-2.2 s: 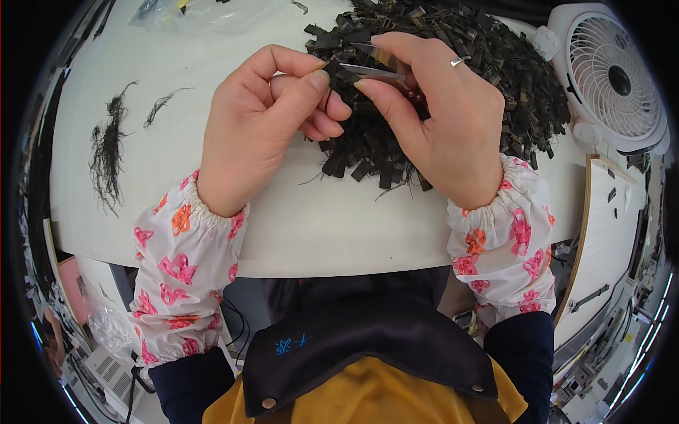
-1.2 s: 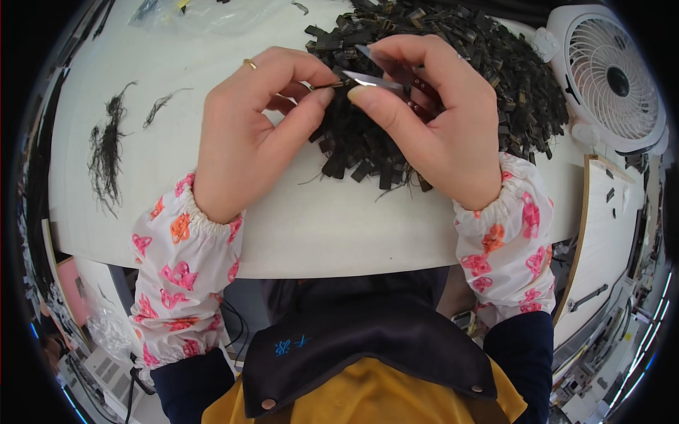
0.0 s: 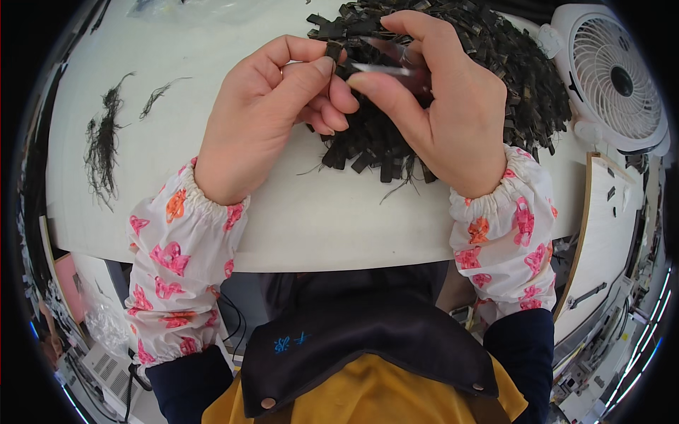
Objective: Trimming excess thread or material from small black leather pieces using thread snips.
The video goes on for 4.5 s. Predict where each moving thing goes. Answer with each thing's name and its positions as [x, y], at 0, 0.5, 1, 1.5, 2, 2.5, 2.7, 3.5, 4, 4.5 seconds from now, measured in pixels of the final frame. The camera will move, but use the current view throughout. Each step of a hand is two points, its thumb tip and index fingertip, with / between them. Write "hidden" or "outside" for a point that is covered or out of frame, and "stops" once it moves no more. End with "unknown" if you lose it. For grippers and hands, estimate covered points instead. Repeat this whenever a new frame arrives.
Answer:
metal thread snips: [399, 64] [366, 67] [423, 54] [399, 74] [362, 112] [376, 99] [387, 92] [400, 96] [338, 137] [375, 56]
small black leather loop: [333, 51] [340, 65] outside hidden hidden hidden hidden hidden hidden hidden
small black leather loop: hidden hidden hidden [287, 72] [314, 92] [338, 100] [341, 91] [323, 116] [306, 38] [319, 52]
left hand: [324, 56]/[338, 63] [330, 65]/[344, 80] outside [269, 71]/[288, 61] [302, 103]/[306, 81] [328, 108]/[322, 100] [331, 105]/[329, 86] [306, 120]/[307, 114] [290, 44]/[303, 38] [309, 56]/[315, 60]
right hand: [369, 78]/[381, 33] [371, 74]/[367, 41] [383, 58]/[418, 30] [388, 83]/[383, 59] [336, 118]/[327, 94] [352, 89]/[357, 76] [350, 91]/[361, 79] [358, 95]/[372, 87] [342, 117]/[336, 102] [362, 74]/[378, 34]

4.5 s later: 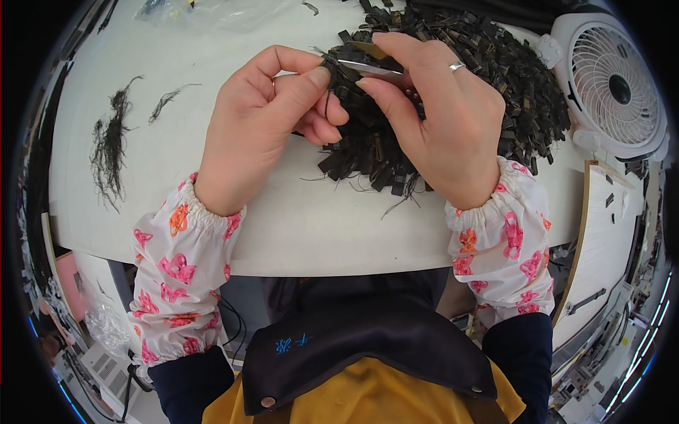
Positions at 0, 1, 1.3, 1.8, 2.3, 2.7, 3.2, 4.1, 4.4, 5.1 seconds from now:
metal thread snips: [382, 70] [372, 76] [356, 75] [387, 118] [403, 88] [370, 75] [410, 56] [400, 115] [382, 131] [393, 111]
small black leather loop: [329, 65] [333, 71] [344, 76] [351, 100] [349, 92] [340, 66] [339, 64] hidden hidden hidden
small black leather loop: hidden hidden hidden hidden hidden hidden hidden [298, 91] [316, 118] [321, 43]
left hand: [319, 68]/[325, 72] [324, 73]/[329, 78] [333, 78]/[337, 83] [343, 99]/[355, 104] [340, 97]/[359, 97] [323, 75]/[343, 76] [320, 70]/[332, 65] [277, 103]/[288, 79] [305, 133]/[311, 98] [309, 51]/[323, 52]
right hand: [369, 87]/[385, 49] [372, 84]/[371, 49] [376, 100]/[372, 65] [372, 103]/[359, 82] [365, 93]/[387, 57] [364, 91]/[376, 57] [388, 66]/[403, 50] [379, 113]/[379, 91] [356, 123]/[349, 108] [358, 103]/[373, 69]

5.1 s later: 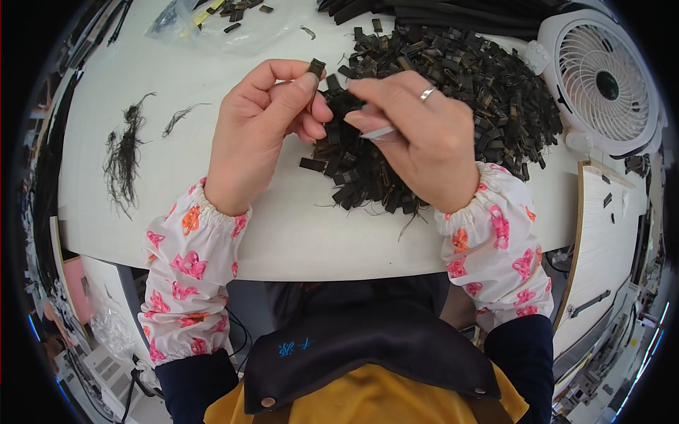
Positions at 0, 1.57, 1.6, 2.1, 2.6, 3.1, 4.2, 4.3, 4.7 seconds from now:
metal thread snips: [382, 127] [372, 101] [369, 101] [356, 106] [384, 88] [379, 118] [356, 160] [395, 119] [371, 94]
small black leather loop: [316, 68] [332, 98] [333, 98] [340, 104] [285, 37] hidden hidden hidden hidden
small black leather loop: hidden hidden hidden hidden hidden [326, 140] [317, 81] [327, 85] [331, 91]
left hand: [305, 75]/[319, 75] [326, 108]/[331, 117] [326, 107]/[332, 117] [331, 111]/[337, 122] [278, 46]/[280, 39] [321, 143]/[315, 135] [308, 89]/[318, 82] [312, 89]/[320, 86] [318, 95]/[323, 94]
right hand: [351, 122]/[362, 90] [357, 111]/[377, 81] [358, 112]/[373, 83] [359, 117]/[366, 96] [375, 96]/[388, 75] [353, 130]/[367, 89] [347, 138]/[344, 115] [356, 124]/[367, 88] [362, 108]/[378, 83]

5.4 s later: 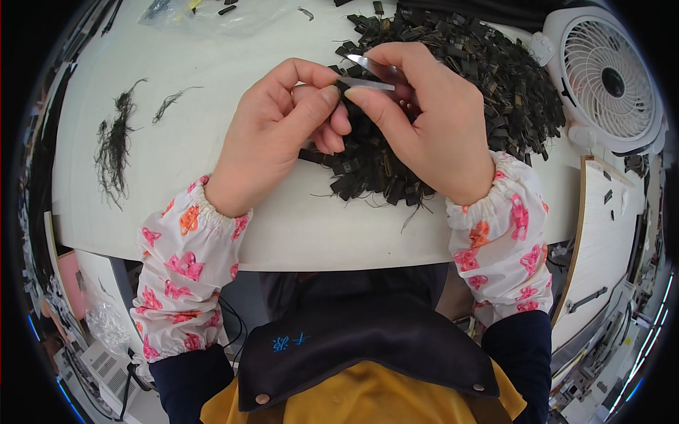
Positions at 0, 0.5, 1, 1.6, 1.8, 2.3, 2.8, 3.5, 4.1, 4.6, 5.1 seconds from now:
metal thread snips: [384, 79] [375, 116] [362, 79] [347, 77] [396, 58] [396, 79] [367, 152] [345, 161] [358, 89] [354, 114] [386, 94]
small black leather loop: [341, 87] [340, 94] [332, 70] [337, 81] [321, 72] hidden hidden hidden hidden hidden hidden
small black leather loop: hidden hidden hidden hidden hidden [315, 104] [333, 138] [327, 85] [326, 85] [324, 107] [325, 98]
left hand: [329, 87]/[336, 84] [339, 102]/[353, 94] [323, 80]/[348, 88] [330, 85]/[349, 90] [307, 75]/[325, 64] [306, 109]/[307, 93] [320, 148]/[323, 136] [309, 85]/[316, 79] [314, 85]/[319, 88] [311, 98]/[320, 105] [318, 101]/[332, 104]
right hand: [366, 94]/[374, 69] [363, 107]/[364, 88] [362, 92]/[368, 64] [372, 93]/[369, 69] [380, 71]/[392, 54] [363, 98]/[387, 60] [362, 144]/[347, 112] [348, 141]/[345, 122] [365, 101]/[365, 62] [358, 115]/[358, 79] [358, 108]/[377, 65]

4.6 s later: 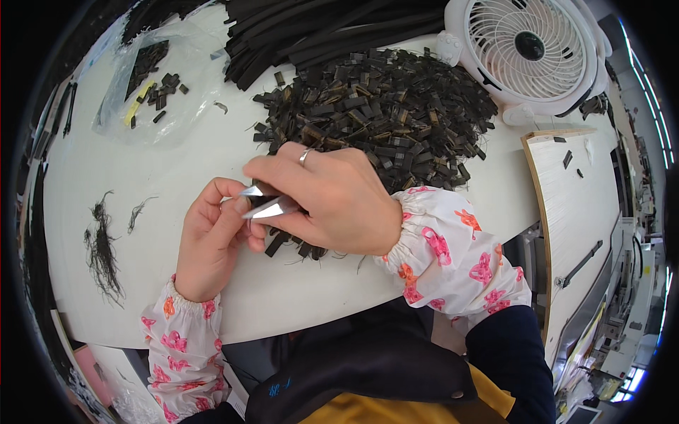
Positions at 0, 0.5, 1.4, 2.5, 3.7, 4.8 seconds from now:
metal thread snips: [271, 201] [292, 174] [282, 145] [305, 186] [282, 163] [303, 197]
small black leather loop: hidden hidden [245, 181] [250, 191] [252, 165] [274, 192]
left hand: [237, 195]/[247, 195] [244, 194]/[258, 190] [238, 188]/[242, 186] [235, 196]/[242, 189] [245, 174]/[255, 173] [271, 199]/[289, 187]
right hand: [276, 199]/[262, 171] [274, 193]/[276, 150] [289, 159]/[289, 132] [286, 195]/[272, 178] [283, 175]/[280, 146] [287, 189]/[276, 167]

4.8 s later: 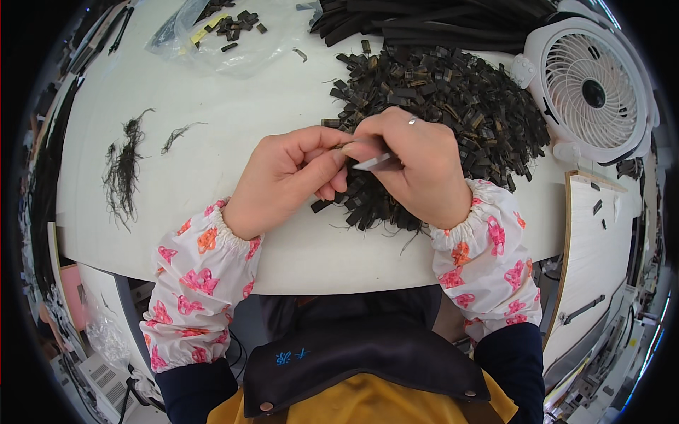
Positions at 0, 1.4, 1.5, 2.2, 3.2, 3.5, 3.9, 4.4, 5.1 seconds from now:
metal thread snips: [376, 160] [399, 103] [410, 101] [390, 143] [349, 178] [378, 131] [357, 127] [379, 137] [365, 124]
small black leather loop: [345, 148] [220, 26] hidden hidden hidden hidden hidden hidden hidden
small black leather loop: hidden hidden hidden [326, 148] [319, 105] [321, 113] [328, 119] [336, 132] [329, 118]
left hand: [340, 154]/[356, 149] [233, 38]/[238, 17] [246, 58]/[254, 36] [303, 156]/[320, 142] [308, 115]/[314, 108] [314, 118]/[318, 120] [319, 125]/[323, 125] [323, 130]/[327, 134] [322, 129]/[342, 132]
right hand: [359, 149]/[359, 123] [379, 105]/[395, 79] [384, 106]/[401, 79] [361, 153]/[359, 124] [344, 173]/[330, 145] [350, 146]/[370, 103] [359, 139]/[359, 106] [362, 143]/[355, 108] [354, 136]/[368, 104]

